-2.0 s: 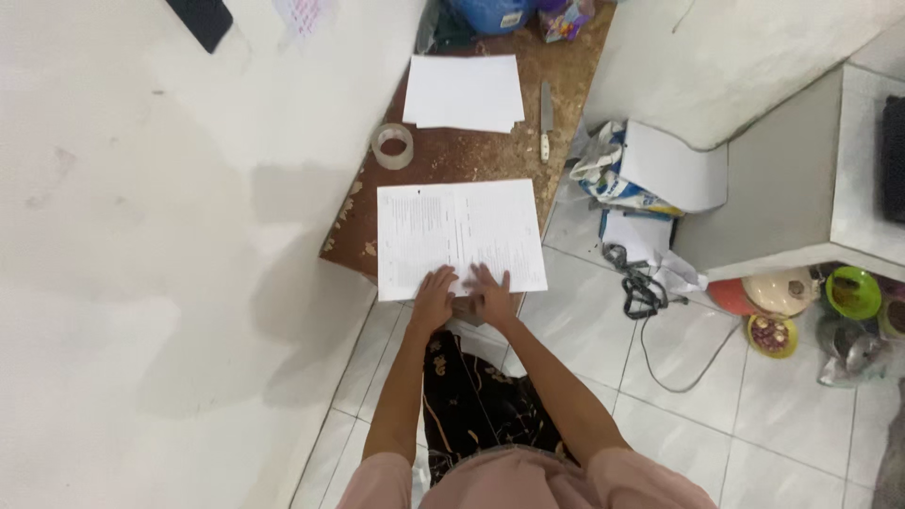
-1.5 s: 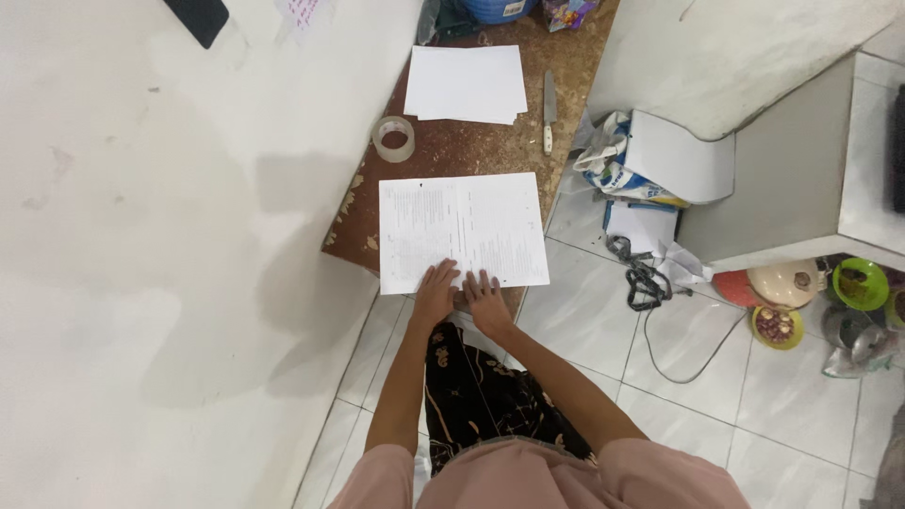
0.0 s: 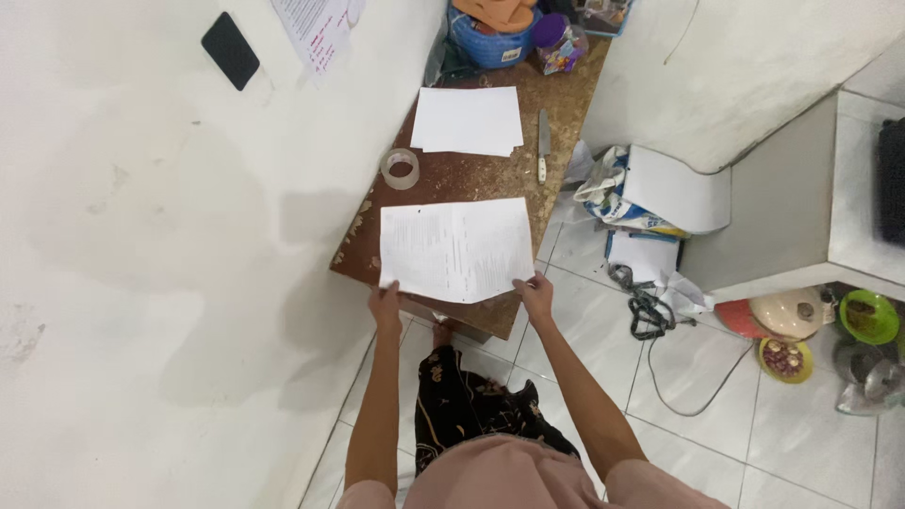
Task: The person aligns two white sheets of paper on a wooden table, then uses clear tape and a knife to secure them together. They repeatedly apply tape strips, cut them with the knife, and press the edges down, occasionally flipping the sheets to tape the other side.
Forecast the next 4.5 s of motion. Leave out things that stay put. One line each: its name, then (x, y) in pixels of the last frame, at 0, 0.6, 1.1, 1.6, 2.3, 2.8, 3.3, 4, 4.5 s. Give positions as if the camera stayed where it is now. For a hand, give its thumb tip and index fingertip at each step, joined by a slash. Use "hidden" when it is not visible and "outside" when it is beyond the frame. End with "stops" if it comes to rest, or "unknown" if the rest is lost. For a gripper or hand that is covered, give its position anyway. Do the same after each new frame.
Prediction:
large joined white paper sheet, printed on one side: (457, 250) (471, 186) (459, 262) (501, 215) (513, 198) (530, 178) (537, 153) (553, 120) (557, 125)
stack of small white papers: (467, 120) (467, 120) (467, 120) (467, 120) (467, 120) (467, 120) (468, 100) (468, 107) (476, 113)
left hand: (396, 278)/(388, 278) (515, 279)/(521, 257) (493, 318)/(491, 306) (399, 236)/(389, 238) (434, 213)/(429, 216) (423, 179)/(427, 186) (440, 116)/(407, 107) (444, 122)/(427, 123) (458, 135)/(428, 125)
right hand: (512, 276)/(520, 273) (518, 272)/(513, 253) (523, 281)/(522, 269) (555, 224)/(554, 213) (578, 222)/(574, 210) (601, 198)/(601, 188) (609, 162)/(609, 153) (617, 138)/(619, 128) (622, 142)/(624, 133)

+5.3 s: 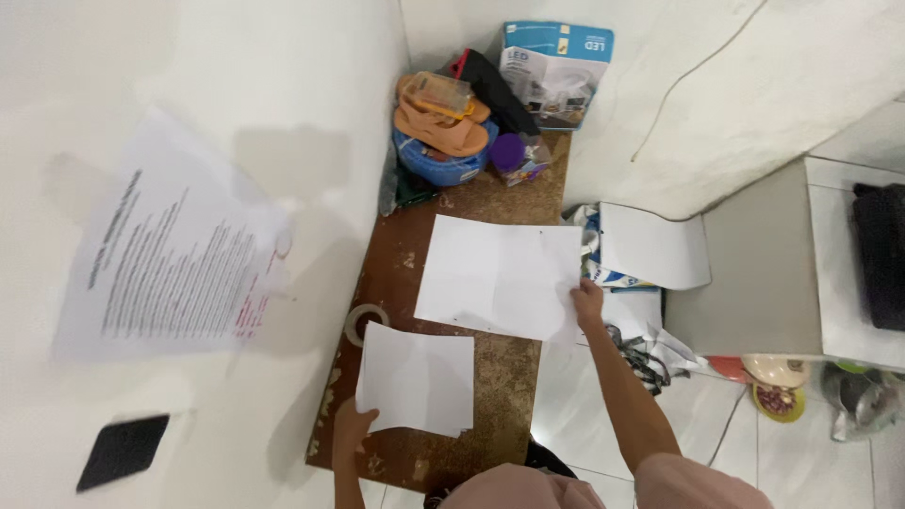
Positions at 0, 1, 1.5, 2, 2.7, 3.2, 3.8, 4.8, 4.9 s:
large joined white paper sheet, printed on one side: (501, 279) (479, 280) (479, 280) (476, 283) (458, 397) (445, 421) (429, 449) outside outside
stack of small white papers: (417, 380) (433, 376) (459, 376) (564, 296) (459, 253) (419, 270) stops
roll of clear tape: (365, 324) (365, 324) (365, 324) (365, 324) (365, 324) (356, 342) (379, 389) (486, 454) (489, 461)
left hand: (379, 409)/(370, 397) (400, 401)/(396, 389) (429, 384)/(426, 360) (469, 343)/(455, 313) (439, 467)/(428, 433) (361, 376)/(350, 349) (386, 434)/(370, 403) outside outside
right hand: (569, 284)/(568, 272) (461, 361)/(468, 362) (477, 372)/(481, 350) (580, 315)/(584, 309) (479, 272)/(494, 258) (471, 417)/(482, 374) (438, 424)/(453, 385) outside/(522, 498) outside/(536, 500)

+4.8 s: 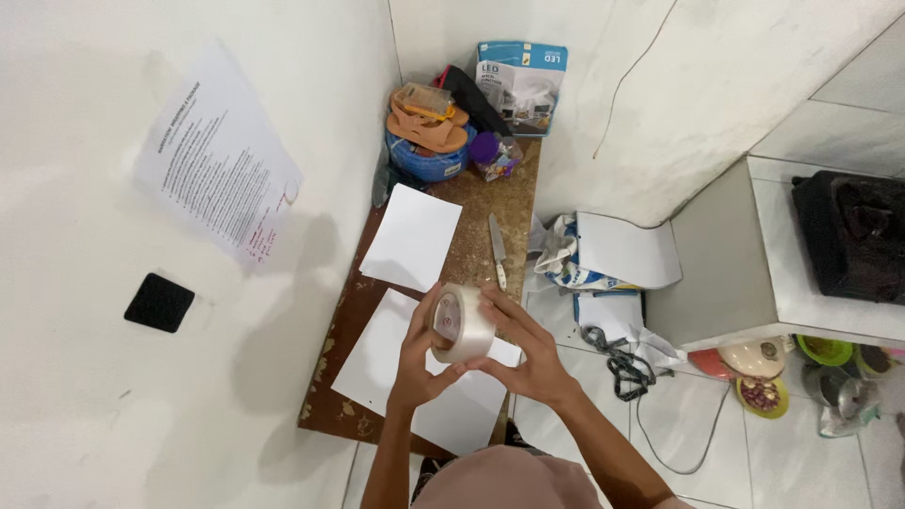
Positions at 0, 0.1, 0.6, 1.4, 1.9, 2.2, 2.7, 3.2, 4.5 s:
roll of clear tape: (462, 324) (466, 329) (473, 336) (467, 339) (464, 344) (463, 341) (473, 339) stops
left hand: (469, 364)/(453, 350) (476, 367)/(460, 353) (494, 371)/(474, 352) (486, 370)/(468, 355) (476, 371)/(461, 356) (477, 372)/(462, 354) (500, 368)/(450, 308) (502, 367)/(452, 310) (505, 364)/(445, 306)
right hand: (468, 371)/(480, 303) (476, 370)/(491, 305) (483, 353)/(506, 314) (477, 356)/(495, 315) (479, 354)/(496, 325) (477, 355)/(502, 317) (506, 342)/(506, 314) (507, 332)/(510, 318) (501, 326)/(504, 318)

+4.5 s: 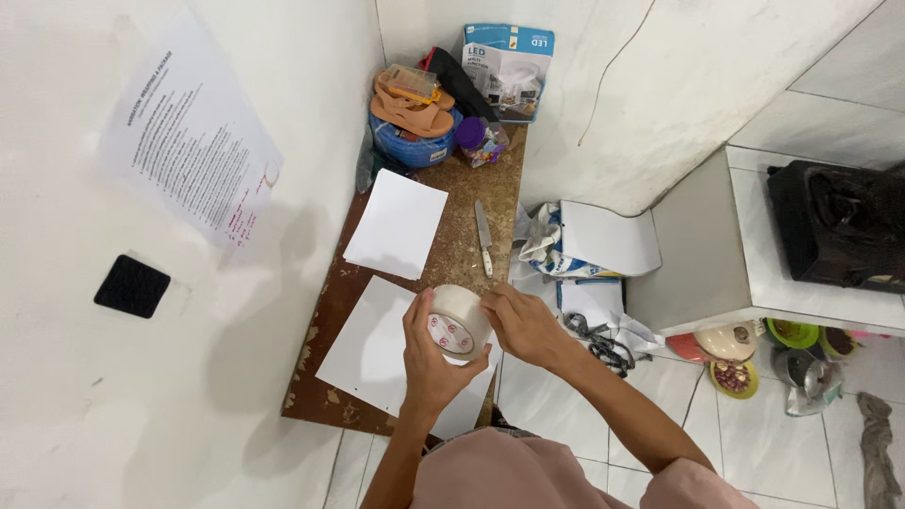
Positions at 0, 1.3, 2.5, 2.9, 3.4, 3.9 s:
roll of clear tape: (457, 322) (461, 317) (469, 313) (469, 317) (477, 317) (472, 333)
left hand: (489, 349)/(427, 292) (498, 343)/(433, 295) (507, 340)/(436, 288) (509, 344)/(438, 287) (498, 347)/(445, 283) (489, 341)/(463, 293)
right hand: (484, 311)/(487, 303) (499, 315)/(490, 304) (502, 309)/(502, 310) (504, 310)/(503, 313) (501, 291)/(499, 291) (495, 293)/(493, 284)

